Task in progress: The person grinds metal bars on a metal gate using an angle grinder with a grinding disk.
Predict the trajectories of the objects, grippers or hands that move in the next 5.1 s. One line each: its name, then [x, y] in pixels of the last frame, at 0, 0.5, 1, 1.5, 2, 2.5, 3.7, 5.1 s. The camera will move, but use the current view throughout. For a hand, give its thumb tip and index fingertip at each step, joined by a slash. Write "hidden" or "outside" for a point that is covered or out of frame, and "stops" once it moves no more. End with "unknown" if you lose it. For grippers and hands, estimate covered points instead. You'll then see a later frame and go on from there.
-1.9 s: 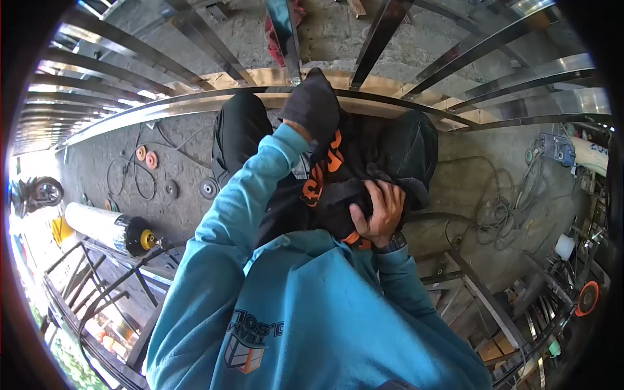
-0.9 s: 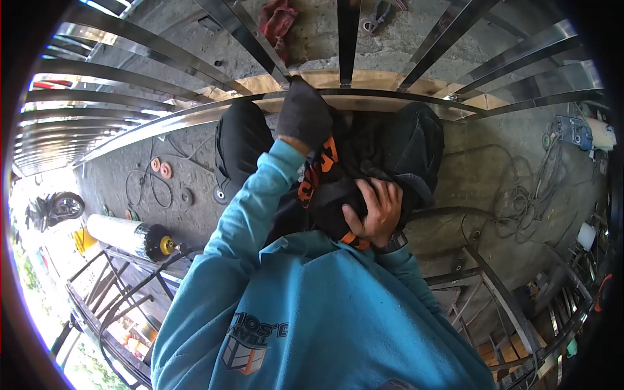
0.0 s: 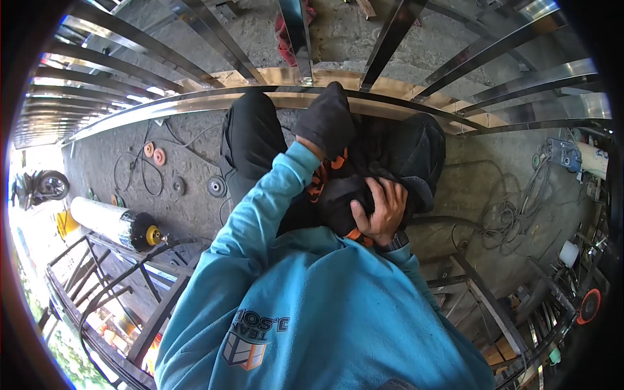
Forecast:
left hand: [349, 111]/[342, 100] [345, 107]/[336, 95] [351, 103]/[342, 88] [361, 108]/[360, 96] [345, 98]/[333, 86] [342, 100]/[334, 94] [358, 105]/[356, 102] [347, 129]/[347, 122]

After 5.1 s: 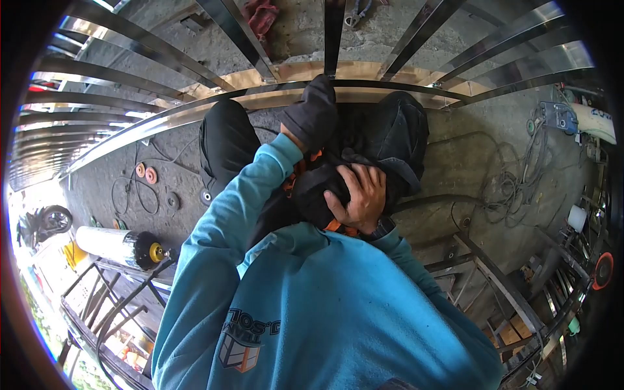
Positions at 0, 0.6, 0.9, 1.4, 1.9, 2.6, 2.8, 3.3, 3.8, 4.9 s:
black cloth with orange print: [327, 161] [341, 157] [334, 157] [310, 153] [295, 154] [311, 159] [315, 158] [326, 161] [326, 159] [322, 156]
left hand: [321, 120]/[322, 113] [345, 92]/[346, 78] [342, 87]/[341, 77] [283, 105]/[277, 88] [255, 105]/[248, 91] [286, 101]/[278, 96] [286, 90]/[274, 87] [286, 87]/[281, 88] [269, 86]/[267, 88] [274, 87]/[279, 90]

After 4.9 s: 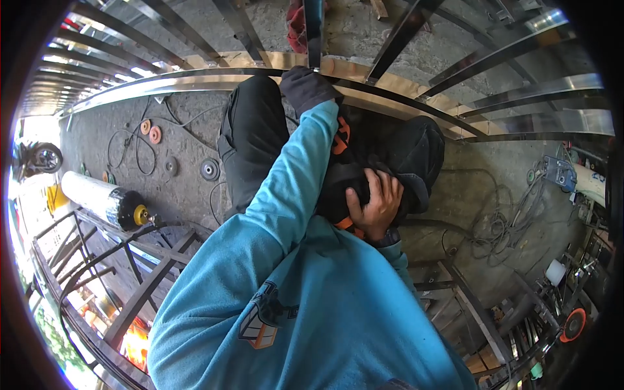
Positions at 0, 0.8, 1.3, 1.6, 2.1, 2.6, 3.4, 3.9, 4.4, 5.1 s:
black cloth with orange print: [346, 156] [343, 153] [342, 143] [343, 148] [346, 147] [345, 148] [327, 143] [327, 146] [327, 146] [322, 145]
left hand: [312, 78]/[316, 82] [343, 95]/[334, 94] [339, 92]/[333, 87] [327, 81]/[315, 83] [331, 87]/[323, 83] [328, 101]/[315, 95] [308, 90]/[300, 78] [304, 82]/[296, 77] [312, 82]/[304, 80] [318, 86]/[312, 73]

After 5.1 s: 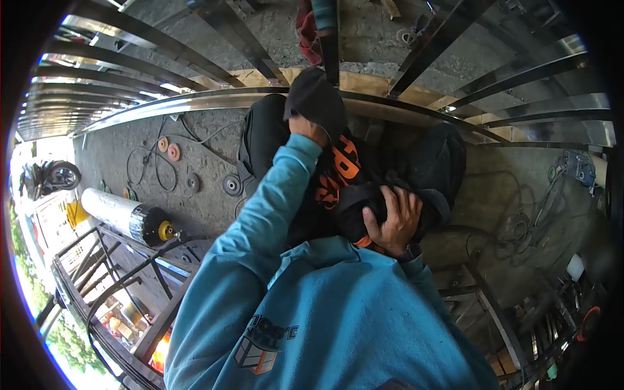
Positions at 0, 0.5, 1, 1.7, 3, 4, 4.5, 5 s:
black cloth with orange print: [343, 166] [335, 174] [340, 169] [338, 165] [374, 189] [319, 209] [498, 233] [430, 252]
left hand: [335, 102]/[327, 89] [322, 130]/[322, 114] [331, 110]/[330, 99] [313, 101]/[312, 95] [369, 164]/[367, 150] [320, 217]/[325, 199] [238, 146]/[235, 140] [350, 176]/[354, 174]
right hand: [366, 206]/[384, 185] [363, 204]/[380, 182] [364, 202]/[381, 182] [361, 202]/[379, 182] [404, 165]/[397, 150] [349, 211]/[344, 198] [487, 264]/[490, 255] [455, 267]/[447, 265]

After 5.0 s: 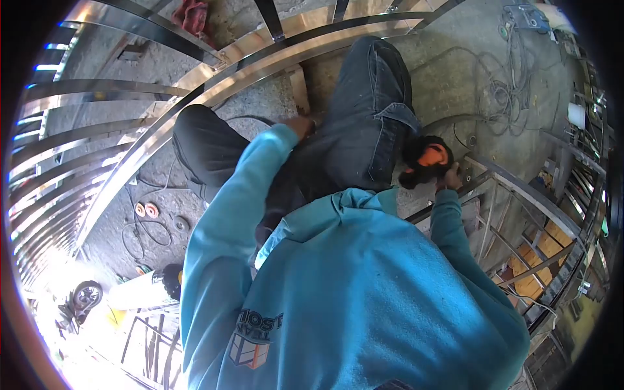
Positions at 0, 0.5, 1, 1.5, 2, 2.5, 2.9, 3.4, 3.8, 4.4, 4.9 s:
black cloth with orange print: [426, 161] [426, 145] [423, 138] hidden hidden hidden hidden hidden hidden hidden hidden
gray power cord: [249, 118] [249, 118] [249, 118] [249, 118] [249, 118] [266, 113] [266, 120] [245, 67] hidden [175, 186] outside
left hand: [301, 132]/[306, 129] [291, 139]/[293, 137] [295, 141]/[295, 141] [304, 119]/[301, 116] [296, 95]/[288, 90] [264, 242]/[262, 250] [280, 238]/[271, 256] [220, 224]/[219, 237] [395, 97]/[382, 115] [157, 160]/[252, 59] [275, 118]/[312, 134]
right hand: [458, 163]/[450, 165] [427, 163]/[430, 165] [437, 136]/[426, 131] [324, 81]/[321, 70] [292, 117]/[287, 119] [294, 98]/[296, 104] [287, 93]/[291, 101] outside/[287, 8] unknown

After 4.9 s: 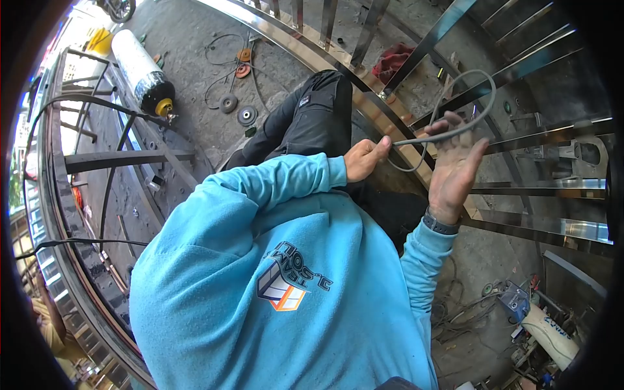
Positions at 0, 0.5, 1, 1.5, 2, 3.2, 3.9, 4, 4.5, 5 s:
green and black angle grinder: hidden hidden hidden [337, 155] [358, 200] [378, 225] [373, 245] [371, 244] [355, 245] [350, 245]
gray power cord: [473, 119] [405, 78] [399, 121] [308, 74] [221, 62] [268, 43] [280, 54] [307, 57] [352, 76] [358, 79]
left hand: [386, 140]/[373, 168] [363, 114]/[361, 157] [359, 60]/[368, 102] [290, 72]/[308, 139] [192, 45]/[203, 54] [384, 210]/[402, 171] [379, 232]/[388, 200] [381, 231]/[387, 200] [383, 237]/[387, 209] [381, 232]/[386, 208]
right hand: [485, 142]/[440, 128] [392, 181]/[380, 176] [396, 171]/[382, 167] [359, 141]/[349, 139] [351, 176]/[354, 172] [374, 233]/[372, 217] [388, 202]/[417, 204] [379, 202]/[410, 197] [389, 215]/[421, 210] [387, 217]/[408, 210]

